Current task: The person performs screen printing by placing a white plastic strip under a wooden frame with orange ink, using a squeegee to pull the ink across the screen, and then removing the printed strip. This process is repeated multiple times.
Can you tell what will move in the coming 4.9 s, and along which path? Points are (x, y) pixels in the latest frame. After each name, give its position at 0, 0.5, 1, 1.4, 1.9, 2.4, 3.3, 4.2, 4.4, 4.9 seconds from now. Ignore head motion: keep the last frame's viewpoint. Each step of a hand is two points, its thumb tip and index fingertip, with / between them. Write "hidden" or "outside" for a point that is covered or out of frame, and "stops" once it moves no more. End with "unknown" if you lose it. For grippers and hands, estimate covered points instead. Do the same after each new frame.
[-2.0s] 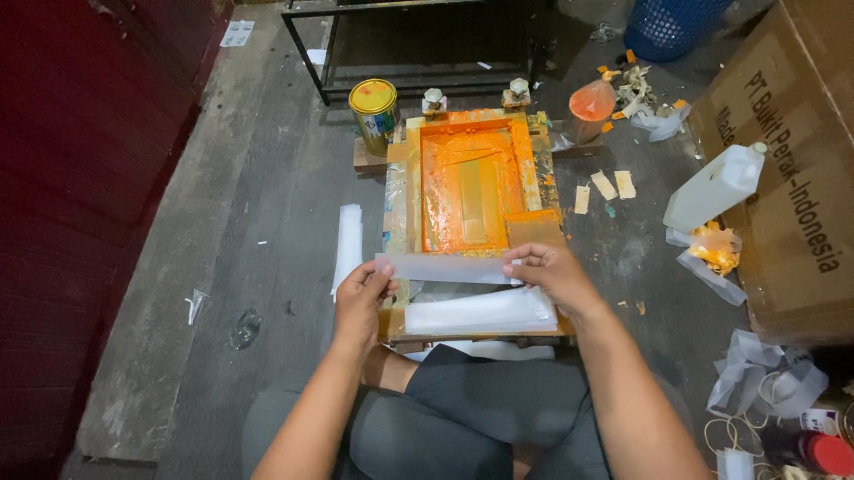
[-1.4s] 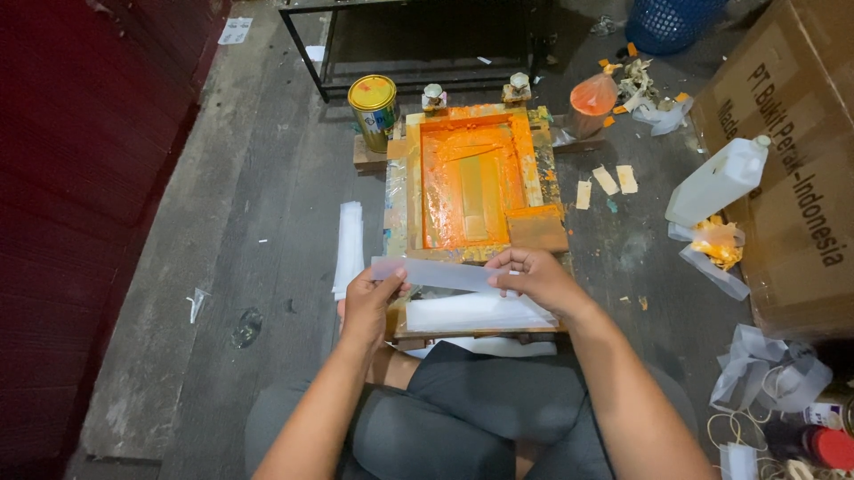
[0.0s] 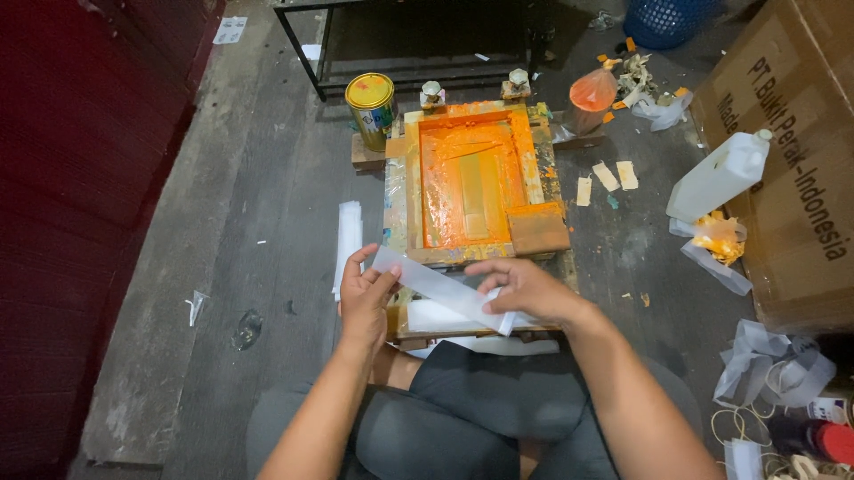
translucent white plastic strip: (442, 288) (435, 276) (467, 265) (485, 280) (474, 278) (460, 284) (452, 286) (473, 208) stops
wooden screen frame with orange ink: (471, 181) (471, 181) (471, 181) (471, 181) (471, 181) (471, 181) (459, 129) (472, 125) stops
wooden squeegee: (538, 228) (538, 228) (538, 228) (538, 228) (538, 228) (538, 228) (537, 125) (557, 118) stops
left hand: (397, 270)/(376, 249) (426, 285)/(413, 256) (452, 320)/(449, 279) (455, 337)/(463, 296) (443, 332)/(450, 291) (434, 334)/(442, 292) (434, 318)/(441, 285) (468, 241)/(464, 224) (469, 243)/(464, 222) (474, 246)/(466, 224)
right hand: (487, 310)/(471, 272) (455, 308)/(452, 303) (476, 273)/(476, 265) (510, 242)/(512, 235) (507, 236)/(508, 225) (513, 263)/(509, 225) (520, 167)/(513, 144) stops

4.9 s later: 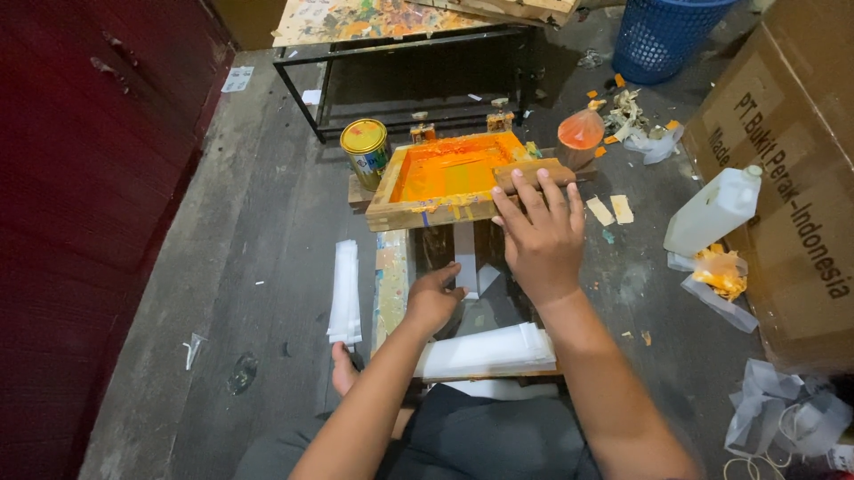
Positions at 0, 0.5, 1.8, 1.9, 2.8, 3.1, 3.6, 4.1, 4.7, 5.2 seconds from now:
translucent white plastic strip: (464, 253) (466, 255) (459, 297) (459, 297) hidden hidden hidden hidden hidden hidden
wooden screen frame with orange ink: (456, 175) (457, 174) (456, 202) (459, 211) (458, 222) stops
wooden squeegee: (532, 175) (534, 175) (522, 230) (524, 244) (503, 259) (470, 226) (440, 221) (447, 281) (441, 217) (451, 254)
left hand: (464, 291)/(457, 268) (469, 293)/(459, 268) (378, 317)/(374, 314) (377, 317)/(373, 314) (386, 324)/(370, 318) (380, 311)/(365, 322) (381, 310)/(372, 317) stops
right hand: (500, 218)/(494, 194) (502, 218)/(497, 194) (503, 271)/(501, 224) (503, 287)/(496, 240) (480, 283)/(487, 252) (472, 229)/(456, 222) (453, 228)/(428, 214) (458, 290)/(433, 281) (453, 228)/(443, 230) (459, 260)/(436, 244)

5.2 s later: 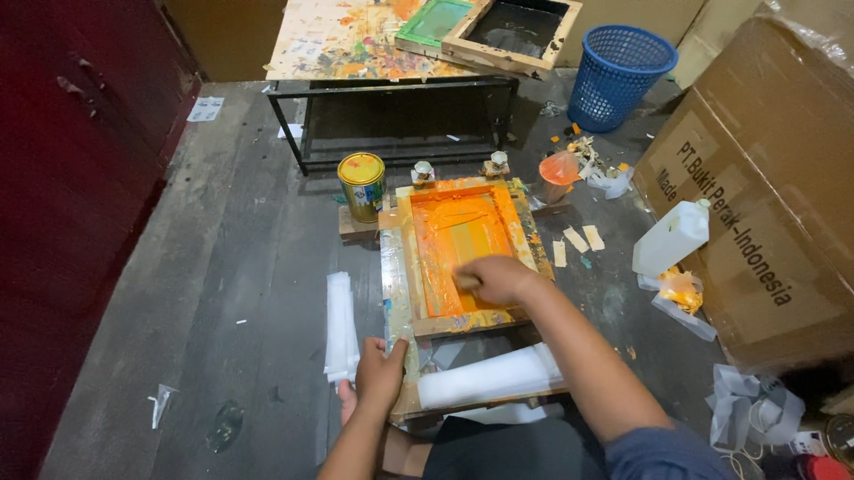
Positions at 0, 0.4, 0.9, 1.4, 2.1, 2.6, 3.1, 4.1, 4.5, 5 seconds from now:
wooden squeegee: (475, 281) (478, 286) (467, 253) (483, 299) (469, 261) (482, 298) (466, 260) (464, 240) (468, 266) (471, 262)
right hand: (482, 287)/(454, 273) (482, 288)/(459, 291) (470, 267)/(447, 247) (496, 307)/(491, 292) (483, 272)/(472, 275) (506, 300)/(486, 306) (484, 273)/(472, 275) (473, 259)/(454, 254) (473, 275)/(461, 276) (483, 275)/(460, 270)

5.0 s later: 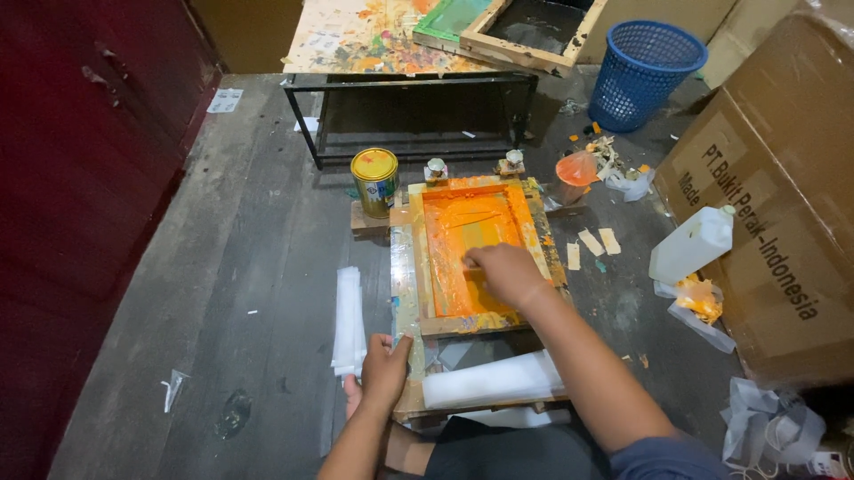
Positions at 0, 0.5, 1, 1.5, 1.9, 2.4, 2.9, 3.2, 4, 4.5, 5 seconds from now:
wooden squeegee: (480, 261) (476, 244) (486, 287) (474, 250) (494, 308) (549, 298) (551, 304) (549, 299) (549, 298) (547, 299) (555, 281)
right hand: (492, 275)/(468, 270) (470, 251)/(469, 256) (488, 296)/(472, 299) (472, 260)/(467, 260) (499, 316)/(480, 308) (553, 312)/(526, 297) (562, 335)/(528, 304) (546, 340)/(528, 303) (540, 333)/(522, 301) (536, 330)/(523, 307) (541, 318)/(531, 300)

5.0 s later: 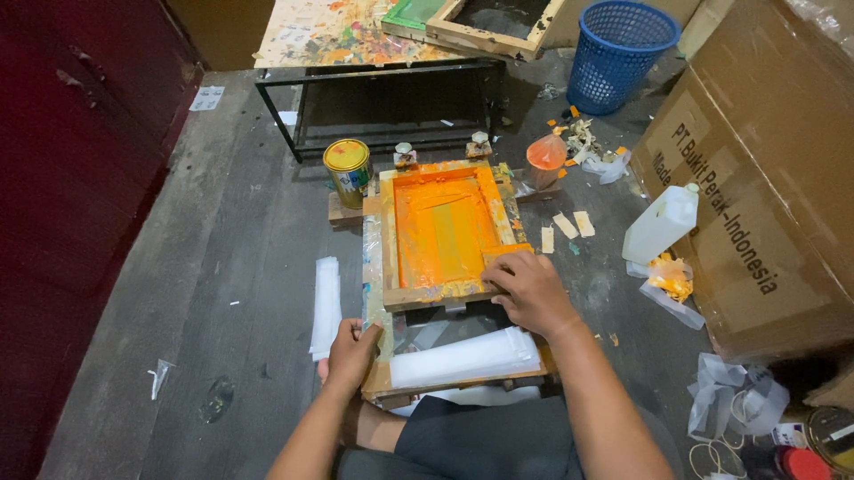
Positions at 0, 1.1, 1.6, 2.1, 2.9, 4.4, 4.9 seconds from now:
translucent white plastic strip: (455, 308) (455, 308) (467, 274) (473, 277) (451, 353) (375, 313) (385, 326)
wooden screen frame with orange ink: (447, 233) (442, 204) (443, 201) (444, 202) (443, 210) (447, 237) (447, 237)
wooden squeegee: (508, 261) (516, 214) (518, 209) (518, 211) (512, 230) (511, 282) (511, 282)
left hand: (379, 324)/(368, 328) (376, 326)/(356, 317) (458, 321)/(463, 298) (449, 320)/(455, 310) (376, 362)/(394, 346) (385, 336)/(378, 336) (406, 342)/(395, 343)
right hand: (497, 297)/(486, 280) (500, 248)/(487, 222) (503, 246)/(489, 215) (502, 248)/(491, 217) (500, 263)/(491, 237) (436, 312)/(440, 327) (409, 329)/(413, 336)

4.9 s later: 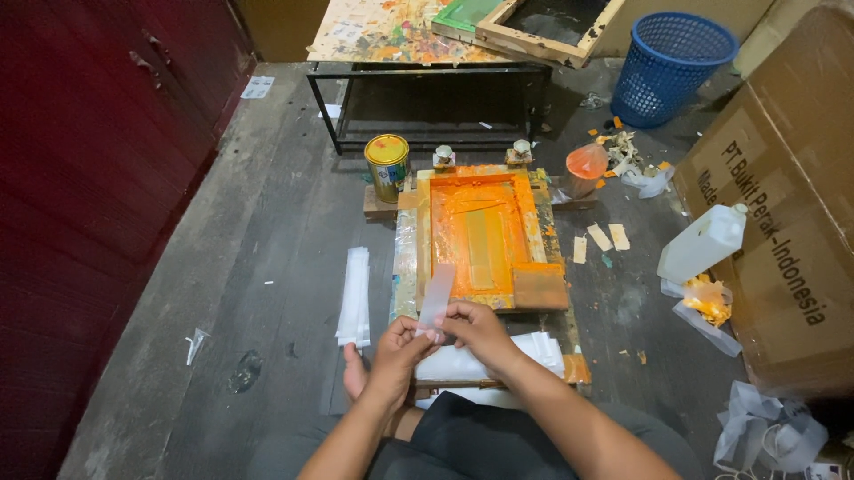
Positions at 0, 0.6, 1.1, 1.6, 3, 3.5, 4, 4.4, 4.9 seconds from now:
translucent white plastic strip: (435, 301) (468, 283) (473, 299) (476, 294) (480, 298) (473, 295) stops
left hand: (434, 333)/(422, 332) (447, 346)/(435, 343) (438, 355)/(428, 350) (426, 339)/(421, 336) (425, 335)/(420, 318) stops
right hand: (437, 320)/(440, 327) (467, 290)/(469, 299) (506, 264)/(502, 267) (525, 261)/(521, 255) (516, 271)/(524, 247) (507, 269)/(508, 255) (457, 308)/(458, 298) (445, 322)/(445, 311) (470, 299)/(471, 288)

